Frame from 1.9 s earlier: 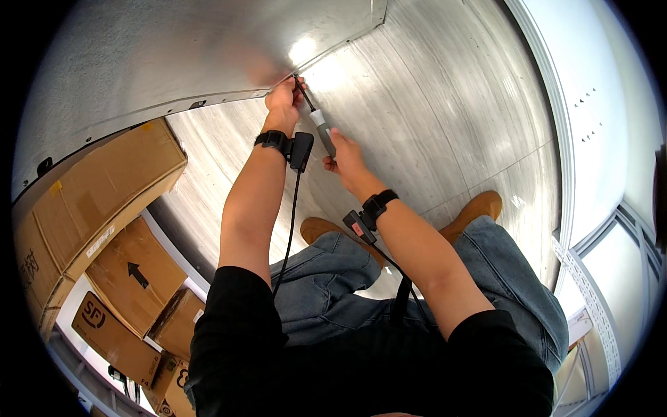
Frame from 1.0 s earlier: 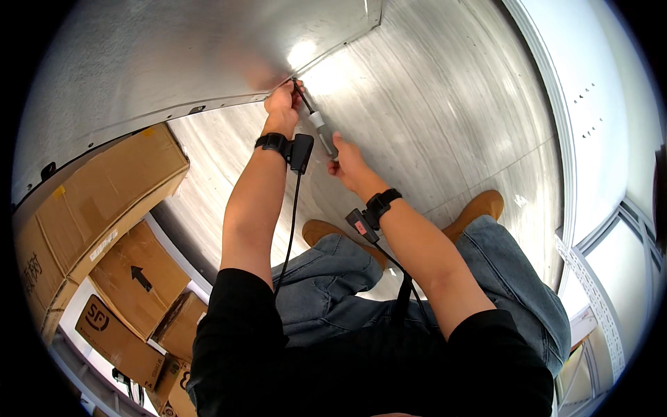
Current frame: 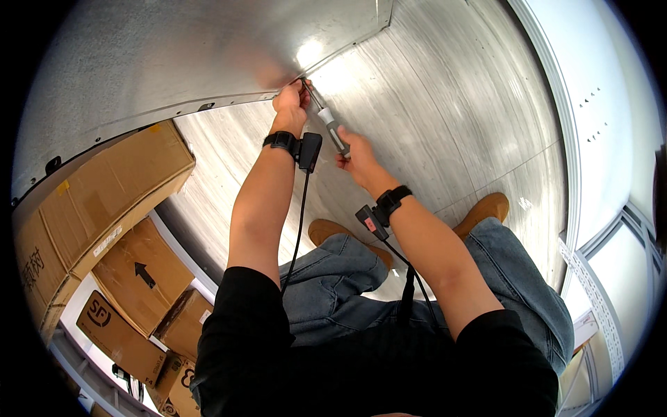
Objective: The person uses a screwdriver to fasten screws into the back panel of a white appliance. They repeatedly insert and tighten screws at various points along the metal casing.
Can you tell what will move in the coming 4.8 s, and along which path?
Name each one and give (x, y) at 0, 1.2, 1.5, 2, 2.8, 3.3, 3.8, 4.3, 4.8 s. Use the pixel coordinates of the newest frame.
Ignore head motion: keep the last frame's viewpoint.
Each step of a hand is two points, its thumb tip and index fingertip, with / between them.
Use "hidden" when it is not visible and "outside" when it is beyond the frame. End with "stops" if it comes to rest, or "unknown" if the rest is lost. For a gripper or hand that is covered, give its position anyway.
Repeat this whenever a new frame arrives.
gray and white screwdriver: (327, 118) (367, 110) (512, 56) (622, 123) (588, 145) (562, 85) (489, 35) hidden (422, 8)
small metal screw: hidden hidden hidden hidden hidden (514, 17) (390, 3) outside outside
left hand: (299, 81)/(303, 79) (306, 82)/(312, 81) (393, 43)/(398, 43) (548, 77)/(544, 71) (575, 88)/(574, 86) (510, 12)/(515, 17) outside outside outside
right hand: (345, 128)/(338, 140) (382, 117)/(378, 125) (533, 49)/(521, 58) (632, 140)/(622, 130) (592, 160)/(588, 150) (577, 100)/(566, 87) (519, 39)/(499, 33) unknown

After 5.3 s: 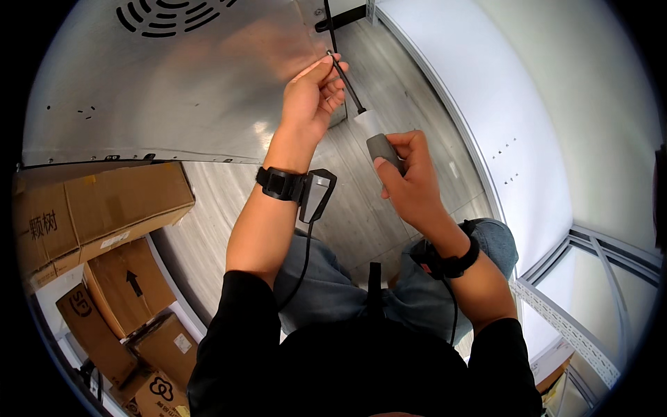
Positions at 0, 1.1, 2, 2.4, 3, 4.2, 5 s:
gray and white screwdriver: (372, 129) (365, 127) (366, 124) (371, 122) (367, 122) (376, 127) (537, 149)
left hand: (328, 59)/(338, 59) (330, 66)/(338, 58) (340, 63)/(348, 68) (339, 63)/(350, 61) (333, 60)/(343, 61) (324, 59)/(342, 55) (498, 107)/(498, 106)
right hand: (379, 159)/(391, 142) (377, 154)/(381, 142) (371, 157)/(374, 154) (392, 140)/(375, 160) (389, 141)/(377, 148) (403, 146)/(385, 155) (549, 166)/(541, 160)

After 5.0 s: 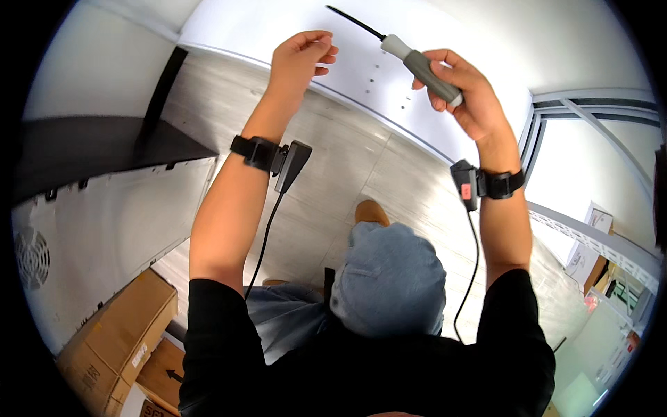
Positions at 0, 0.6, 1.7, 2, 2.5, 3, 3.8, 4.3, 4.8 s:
gray and white screwdriver: (402, 51) (427, 100) (257, 182) (179, 277) (186, 323) (185, 316) (178, 318) stops
small metal screw: hidden hidden (188, 214) (151, 265) (141, 276) (139, 266) (128, 266) (124, 282) (123, 284)
left hand: (325, 40)/(331, 37) (368, 55)/(365, 52) (181, 216)/(185, 211) (148, 267)/(150, 264) (139, 280)/(139, 269) (136, 272)/(136, 258) (129, 269)/(133, 262) (129, 269)/(134, 260) (134, 276)/(134, 264)
right hand: (433, 61)/(420, 60) (445, 111)/(437, 109) (271, 153)/(272, 163) (173, 270)/(185, 265) (205, 343)/(199, 317) (203, 335)/(201, 313) (194, 336)/(190, 315) stops

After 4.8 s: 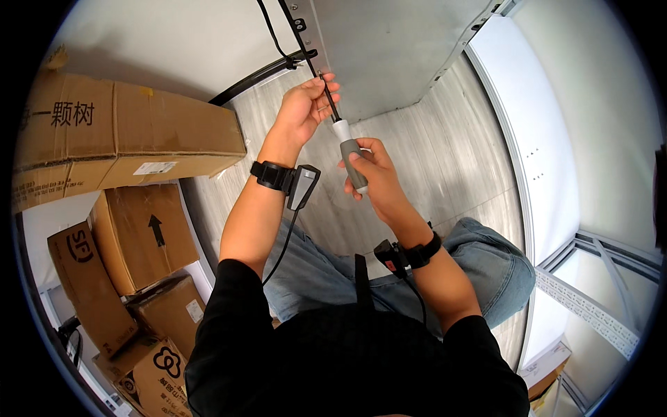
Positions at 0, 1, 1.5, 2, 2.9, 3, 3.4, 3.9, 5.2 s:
gray and white screwdriver: (344, 134) (339, 134) (340, 134) (340, 132) (344, 131) (345, 131) (341, 137) (506, 128) (543, 189)
left hand: (319, 83)/(331, 77) (320, 85)/(330, 82) (321, 85)/(329, 82) (325, 83)/(329, 82) (315, 76)/(333, 74) (316, 75)/(333, 73) (309, 74)/(325, 72) (446, 76)/(454, 79) (535, 149)/(535, 150)
right hand: (351, 155)/(351, 148) (358, 152)/(343, 162) (346, 158)/(341, 163) (346, 157)/(341, 166) (364, 150)/(350, 162) (365, 150)/(350, 163) (360, 158)/(345, 171) (524, 149)/(513, 144) (549, 200)/(543, 193)

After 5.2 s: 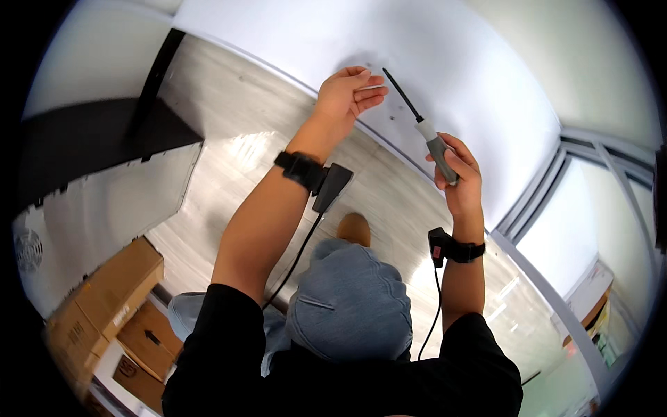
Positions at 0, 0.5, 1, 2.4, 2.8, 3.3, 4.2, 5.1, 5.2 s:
gray and white screwdriver: (428, 132) (250, 139) (182, 158) (173, 185) stops
small metal screw: hidden (190, 135) (165, 158) (147, 143) (145, 142) (142, 143) (139, 147) stops
left hand: (365, 72)/(369, 73) (187, 139)/(190, 136) (162, 161)/(165, 156) (144, 145)/(149, 145) stops
right hand: (447, 149)/(436, 136) (267, 136)/(261, 129) (188, 154)/(190, 145) (180, 201)/(184, 184) (181, 201)/(183, 184) (178, 200)/(180, 184) (184, 190)/(192, 186) (181, 194)/(193, 192) (182, 192)/(194, 193)

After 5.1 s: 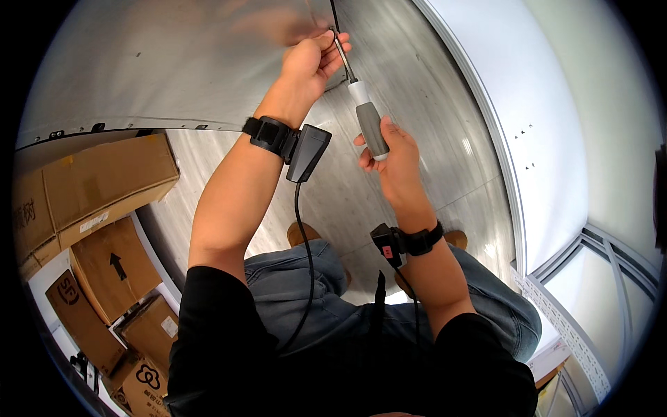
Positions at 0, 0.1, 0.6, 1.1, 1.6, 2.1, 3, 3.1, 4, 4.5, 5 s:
gray and white screwdriver: (361, 97) (362, 97) (364, 97) (362, 97) (373, 103) (372, 103) (500, 200) (506, 208) (489, 170) (407, 119) (369, 119)
small metal screw: hidden hidden hidden hidden hidden hidden hidden hidden (504, 107) (374, 49) (329, 70)
left hand: (328, 36)/(334, 34) (329, 35)/(335, 33) (327, 34)/(335, 33) (330, 33)/(335, 34) (330, 33)/(338, 34) (332, 36)/(338, 36) (527, 152)/(526, 145) (529, 159)/(531, 148) (506, 101)/(505, 107) (368, 44)/(376, 48) (324, 65)/(332, 68)
right hand: (380, 117)/(371, 123) (381, 116)/(370, 125) (386, 116)/(369, 129) (391, 115)/(370, 133) (402, 122)/(384, 139) (401, 122)/(384, 140) (495, 211)/(491, 205) (501, 220)/(497, 214) (490, 185)/(487, 178) (416, 134)/(414, 127) (374, 135)/(383, 126)

